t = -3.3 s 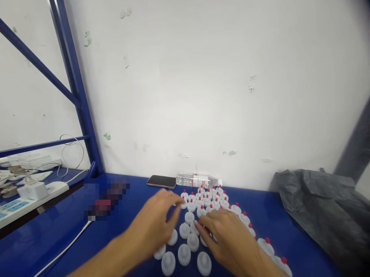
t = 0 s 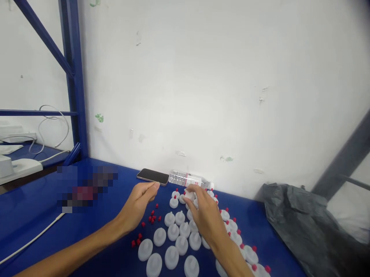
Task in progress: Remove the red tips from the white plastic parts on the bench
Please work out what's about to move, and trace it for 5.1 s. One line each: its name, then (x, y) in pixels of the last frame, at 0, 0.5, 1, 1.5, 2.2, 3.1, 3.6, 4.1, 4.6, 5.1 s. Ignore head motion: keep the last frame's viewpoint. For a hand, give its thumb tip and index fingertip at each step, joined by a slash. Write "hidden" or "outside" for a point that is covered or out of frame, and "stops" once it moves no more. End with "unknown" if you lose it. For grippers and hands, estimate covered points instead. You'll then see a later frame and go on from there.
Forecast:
white plastic nozzle cap: (190, 197) (181, 206) hidden hidden hidden hidden hidden hidden hidden hidden
white plastic nozzle cap: (174, 202) (174, 202) (173, 203) (172, 204) (178, 196) hidden hidden hidden hidden hidden
white plastic nozzle cap: hidden hidden hidden hidden hidden (175, 180) (168, 192) (186, 180) (174, 196) (174, 196)
small red tip: (175, 197) (175, 197) (170, 198) (165, 200) hidden hidden hidden hidden hidden hidden
right hand: (187, 196)/(182, 191) (185, 203)/(178, 205) (173, 203)/(168, 201) (171, 210)/(168, 205) (174, 196)/(169, 196) (176, 185)/(170, 183) (171, 199)/(164, 185) (186, 182)/(178, 174) (174, 190)/(175, 187) (183, 191)/(186, 190)

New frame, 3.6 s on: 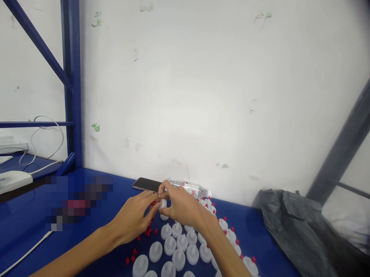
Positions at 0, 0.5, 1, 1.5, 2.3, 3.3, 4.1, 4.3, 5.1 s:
white plastic nozzle cap: (164, 204) (182, 189) (170, 207) stops
white plastic nozzle cap: hidden hidden hidden (181, 206) (169, 205) (180, 209) (179, 210) hidden hidden
white plastic nozzle cap: hidden hidden hidden hidden hidden hidden (180, 202) (172, 210) (170, 209)
small red tip: hidden hidden hidden hidden hidden hidden hidden (173, 204) (161, 206)
left hand: (158, 204)/(158, 209) (150, 186)/(140, 200) (147, 202)/(152, 204) (148, 207)/(144, 219) (161, 204)/(155, 215) (150, 205)/(150, 212) (153, 198)/(151, 207) (161, 207)/(154, 218) (167, 209)/(163, 214)
right hand: (167, 211)/(159, 196) (183, 192)/(174, 184) (170, 201)/(171, 197) (179, 201)/(183, 200) (164, 218)/(159, 195) (176, 204)/(180, 202) (185, 201)/(183, 202) (175, 207)/(174, 209) (169, 215)/(155, 210)

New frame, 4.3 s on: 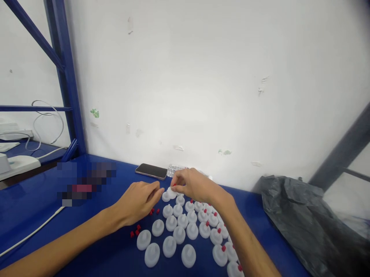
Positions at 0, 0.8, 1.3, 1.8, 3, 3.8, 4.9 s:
white plastic nozzle cap: (173, 192) (170, 191) (170, 192) (193, 174) hidden hidden hidden
white plastic nozzle cap: hidden hidden hidden (190, 190) (190, 189) (172, 189) (164, 182)
small red tip: (173, 186) (162, 188) hidden hidden hidden hidden hidden
small red tip: hidden hidden hidden (191, 185) hidden (167, 182) hidden
left hand: (162, 190)/(156, 199) (168, 191)/(164, 195) (167, 188)/(156, 201) (155, 176)/(147, 187) (150, 188)/(151, 193) (161, 189)/(162, 185) unknown
right hand: (175, 189)/(174, 190) (169, 196)/(156, 191) (170, 201)/(168, 193) (194, 179)/(188, 174) (188, 185)/(191, 183) (169, 185)/(169, 177) (163, 187)/(159, 174)

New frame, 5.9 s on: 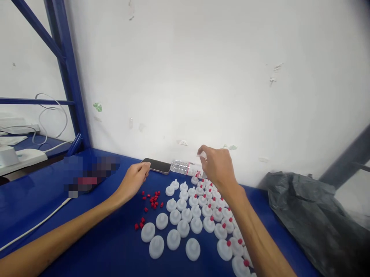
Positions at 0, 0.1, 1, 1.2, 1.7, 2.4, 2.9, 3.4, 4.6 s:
white plastic nozzle cap: (203, 156) (199, 164) (197, 179) hidden hidden hidden hidden hidden hidden
white plastic nozzle cap: hidden hidden hidden hidden (196, 171) (173, 184) (169, 178) (203, 170) hidden
right hand: (204, 157)/(198, 154) (196, 163)/(196, 162) (195, 178)/(198, 175) (193, 183)/(197, 180) (193, 170)/(193, 169) (174, 188)/(167, 177) (177, 180)/(168, 172) (198, 170)/(199, 172) (195, 178)/(197, 175)

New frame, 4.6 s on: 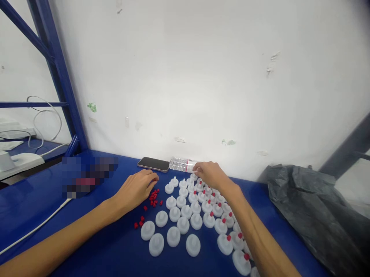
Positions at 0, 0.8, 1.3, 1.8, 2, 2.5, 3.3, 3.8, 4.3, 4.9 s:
white plastic nozzle cap: hidden (188, 176) (174, 184) (201, 165) (207, 169) hidden hidden hidden hidden hidden
white plastic nozzle cap: hidden hidden hidden hidden hidden (200, 186) (192, 187) (173, 186) (174, 186) (193, 187)
small red tip: hidden hidden hidden hidden hidden (201, 182) (193, 182) hidden hidden hidden
left hand: (155, 180)/(157, 183) (160, 181)/(161, 181) (164, 190)/(163, 200) (159, 170)/(151, 185) (158, 174)/(156, 182) (153, 178)/(156, 179) (155, 174)/(151, 184) (167, 194)/(168, 193) (166, 189)/(158, 203) (157, 176)/(156, 184)
right hand: (194, 175)/(196, 172) (187, 177)/(186, 175) (167, 199)/(170, 185) (198, 170)/(193, 168) (203, 167)/(203, 167) (198, 179)/(201, 177) (192, 186)/(194, 184) (170, 202)/(170, 185) (175, 207)/(173, 187) (195, 187)/(197, 184)

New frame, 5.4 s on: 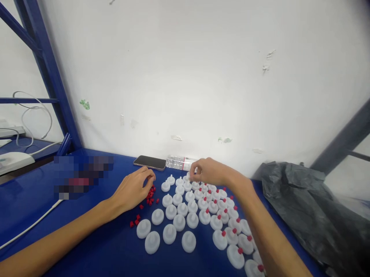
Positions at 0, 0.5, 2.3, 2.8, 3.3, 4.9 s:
white plastic nozzle cap: hidden hidden hidden (176, 232) (270, 203) (190, 265)
left hand: (153, 176)/(154, 181) (147, 177)/(149, 179) (167, 256)/(181, 251) (163, 229)/(156, 248) (149, 171)/(144, 185) (151, 184)/(152, 188)
right hand: (190, 179)/(193, 179) (243, 177)/(242, 187) unknown

